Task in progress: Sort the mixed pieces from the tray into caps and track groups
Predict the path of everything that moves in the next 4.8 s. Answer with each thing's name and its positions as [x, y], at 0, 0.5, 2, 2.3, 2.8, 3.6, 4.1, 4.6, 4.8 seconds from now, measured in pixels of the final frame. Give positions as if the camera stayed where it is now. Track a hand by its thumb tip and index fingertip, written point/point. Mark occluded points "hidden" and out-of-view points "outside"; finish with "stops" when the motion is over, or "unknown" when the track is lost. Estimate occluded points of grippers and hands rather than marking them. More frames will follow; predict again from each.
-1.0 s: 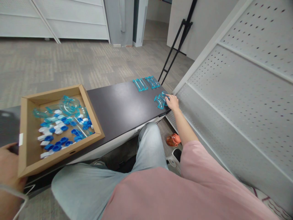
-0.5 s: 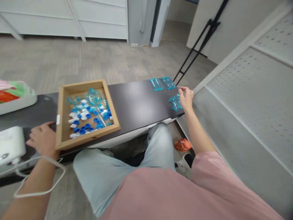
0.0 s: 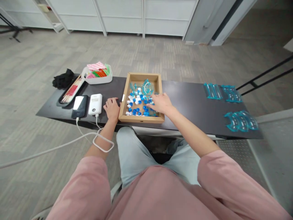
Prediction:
straight clear teal track: [149, 107] [152, 92] [203, 89] [203, 89] stops
straight clear teal track: hidden hidden [150, 98] [150, 98] [150, 98] [167, 81] [193, 89] [198, 89] [196, 89]
right hand: [146, 105]/[148, 100] [153, 96]/[150, 94] [203, 89]/[202, 89] [203, 90]/[201, 90] [153, 98]/[151, 94] [169, 87]/[166, 84] [192, 95]/[193, 90] [196, 95]/[198, 91] [194, 95]/[197, 91]

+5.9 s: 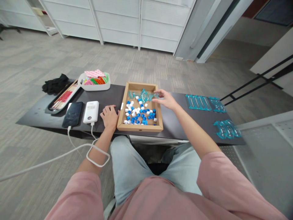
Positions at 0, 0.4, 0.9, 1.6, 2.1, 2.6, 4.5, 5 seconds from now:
short clear teal track: [155, 97] [170, 98] [182, 97] [179, 99] stops
curved clear teal track: [144, 96] [144, 96] [144, 96] [144, 96] [144, 96] [143, 94] [197, 126] [208, 127]
left hand: [117, 110]/[116, 106] [117, 110]/[114, 106] [113, 108]/[112, 107] [111, 109]/[109, 108] [113, 109]/[111, 107] [117, 110]/[115, 106] unknown
right hand: [150, 101]/[152, 93] [165, 103]/[169, 95] [180, 96]/[181, 95] [179, 102]/[176, 94] [165, 95]/[162, 90] [140, 99]/[143, 95] [194, 130]/[195, 123] [206, 133]/[203, 127]

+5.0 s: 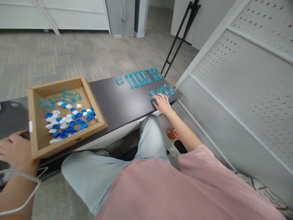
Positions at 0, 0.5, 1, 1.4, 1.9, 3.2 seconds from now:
curved clear teal track: [71, 96] [71, 96] [71, 96] [72, 96] [66, 91] [149, 98]
right hand: [153, 103]/[151, 99] [148, 104]/[147, 97] [81, 103]/[78, 99] [78, 98]/[70, 95] [77, 97]/[71, 95] [143, 104]/[143, 97]

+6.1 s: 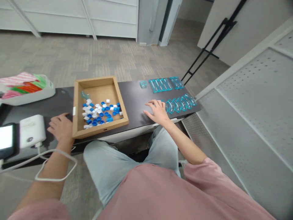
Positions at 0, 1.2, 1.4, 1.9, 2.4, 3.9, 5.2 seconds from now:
short clear teal track: [85, 95] [129, 82] [145, 89] stops
blue plastic cap: hidden hidden hidden [120, 104] [120, 104] [118, 108] [127, 99]
left hand: [66, 119]/[66, 115] [74, 117]/[71, 113] [74, 118]/[71, 114] [67, 118]/[68, 115] [72, 117]/[70, 113] [71, 119]/[71, 115] [70, 121]/[70, 115]
right hand: [145, 111]/[145, 105] [126, 87]/[129, 81] [141, 92]/[145, 88] [147, 92]/[146, 88] [130, 99]/[128, 95] [114, 111]/[110, 106] [123, 103]/[121, 103]

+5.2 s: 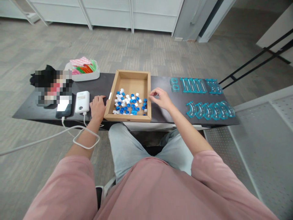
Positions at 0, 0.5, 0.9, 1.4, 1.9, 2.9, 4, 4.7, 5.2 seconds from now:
blue plastic cap: [145, 101] [144, 100] [143, 99] [146, 99] [158, 90] stops
blue plastic cap: hidden hidden hidden [142, 103] [142, 103] [142, 103] [162, 89] [160, 89] [160, 89]
right hand: [150, 96]/[148, 96] [144, 103]/[143, 104] [144, 102]/[142, 102] [147, 103]/[143, 102] [155, 90]/[158, 87] [152, 92]/[150, 90] [161, 90]/[164, 90] [154, 92]/[154, 91] [144, 100]/[142, 100]

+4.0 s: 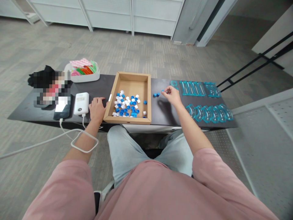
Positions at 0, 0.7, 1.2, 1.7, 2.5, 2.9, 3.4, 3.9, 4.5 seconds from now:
blue plastic cap: [155, 95] [155, 95] [155, 95] [155, 95] [155, 95] [154, 93] [154, 90] stops
blue plastic cap: [145, 103] [145, 103] [143, 101] [148, 90] [160, 98] [159, 97] [159, 95] [158, 93] hidden
white plastic cap: [139, 101] [139, 101] [139, 101] [139, 101] [139, 101] [139, 101] [139, 101] [136, 100] [151, 97]
right hand: [161, 93]/[164, 93] [154, 94]/[154, 94] [144, 102]/[142, 102] [147, 91]/[145, 90] [157, 101]/[157, 95] [151, 102]/[154, 93] [152, 94]/[153, 86] [140, 101]/[137, 102] [151, 98]/[149, 96]

